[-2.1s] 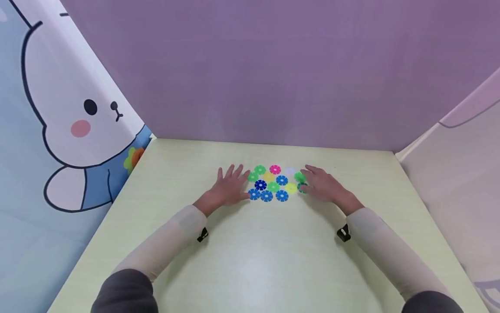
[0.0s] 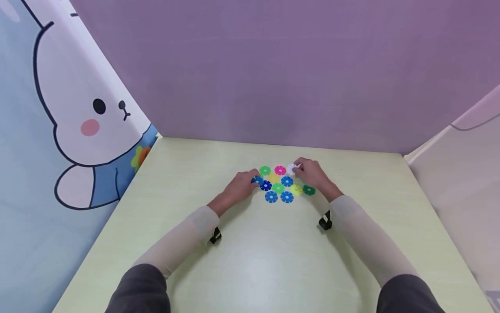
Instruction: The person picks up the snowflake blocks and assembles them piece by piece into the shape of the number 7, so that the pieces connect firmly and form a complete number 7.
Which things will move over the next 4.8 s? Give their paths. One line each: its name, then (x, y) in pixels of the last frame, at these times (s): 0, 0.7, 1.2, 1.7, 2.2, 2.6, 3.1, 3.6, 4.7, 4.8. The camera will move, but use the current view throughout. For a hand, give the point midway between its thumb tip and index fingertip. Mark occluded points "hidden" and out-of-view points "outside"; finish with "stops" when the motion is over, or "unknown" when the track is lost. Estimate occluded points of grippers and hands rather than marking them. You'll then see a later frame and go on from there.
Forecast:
white snowflake block: (292, 170) (279, 179) (276, 180) stops
left hand: (258, 182) (264, 179) (265, 181) (267, 181) (266, 182) (267, 182) (270, 184) (270, 186) (269, 181) (268, 181)
right hand: (292, 167) (279, 176) (278, 178) (277, 178) (275, 179) (276, 179) (277, 181) (276, 183) (281, 176) (286, 175)

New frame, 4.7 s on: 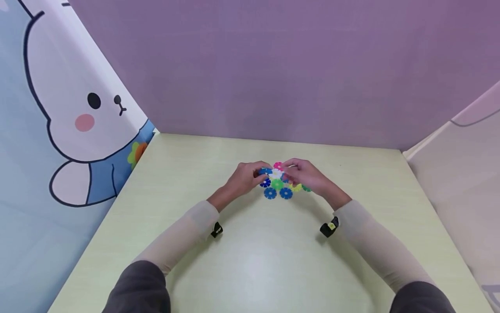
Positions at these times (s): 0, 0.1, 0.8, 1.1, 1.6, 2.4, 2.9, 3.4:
dark green snowflake block: (307, 188) (307, 188) (307, 188) (308, 185) (308, 185) (299, 173) (293, 174) (291, 173)
right hand: (281, 168) (286, 167) (307, 182) (308, 187) (310, 187) (299, 176) (292, 176) (289, 176)

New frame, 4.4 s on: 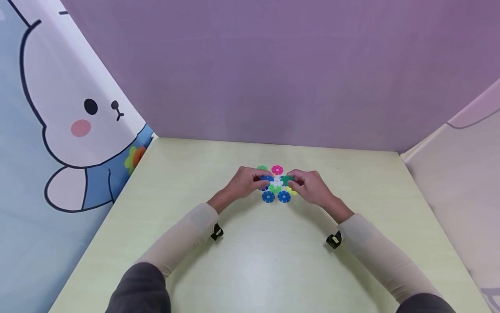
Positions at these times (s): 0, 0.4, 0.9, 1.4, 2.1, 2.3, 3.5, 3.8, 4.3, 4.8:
right hand: (285, 183) (285, 184) (284, 185) (284, 187) (295, 182) stops

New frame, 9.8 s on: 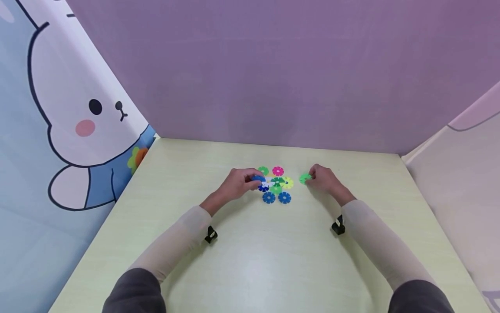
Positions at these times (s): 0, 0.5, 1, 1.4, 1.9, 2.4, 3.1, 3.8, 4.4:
blue snowflake block: (259, 179) (257, 178) (257, 176) (256, 176) (257, 178) (259, 180) (260, 178) (259, 189) (262, 197)
light green snowflake block: (305, 178) (306, 175) (301, 177) (298, 179) (297, 181) (296, 181) (295, 180) (294, 178) (292, 175)
left hand: (261, 182) (260, 182) (260, 180) (259, 180) (260, 181) (261, 183) (262, 181) (262, 187) (272, 181)
right hand: (307, 178) (306, 178) (300, 181) (298, 183) (298, 185) (296, 186) (295, 185) (296, 181) (292, 175)

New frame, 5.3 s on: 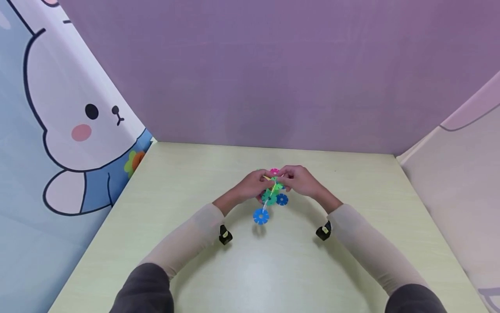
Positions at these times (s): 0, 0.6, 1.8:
white snowflake block: (265, 206) (259, 205) (254, 208)
dark green snowflake block: (270, 197) (263, 196) (257, 200)
yellow snowflake block: (273, 189) (264, 187) (257, 190)
light green snowflake block: (277, 183) (269, 182) (260, 184)
left hand: (274, 181) (264, 179) (256, 183)
right hand: (274, 179) (279, 183) (282, 200)

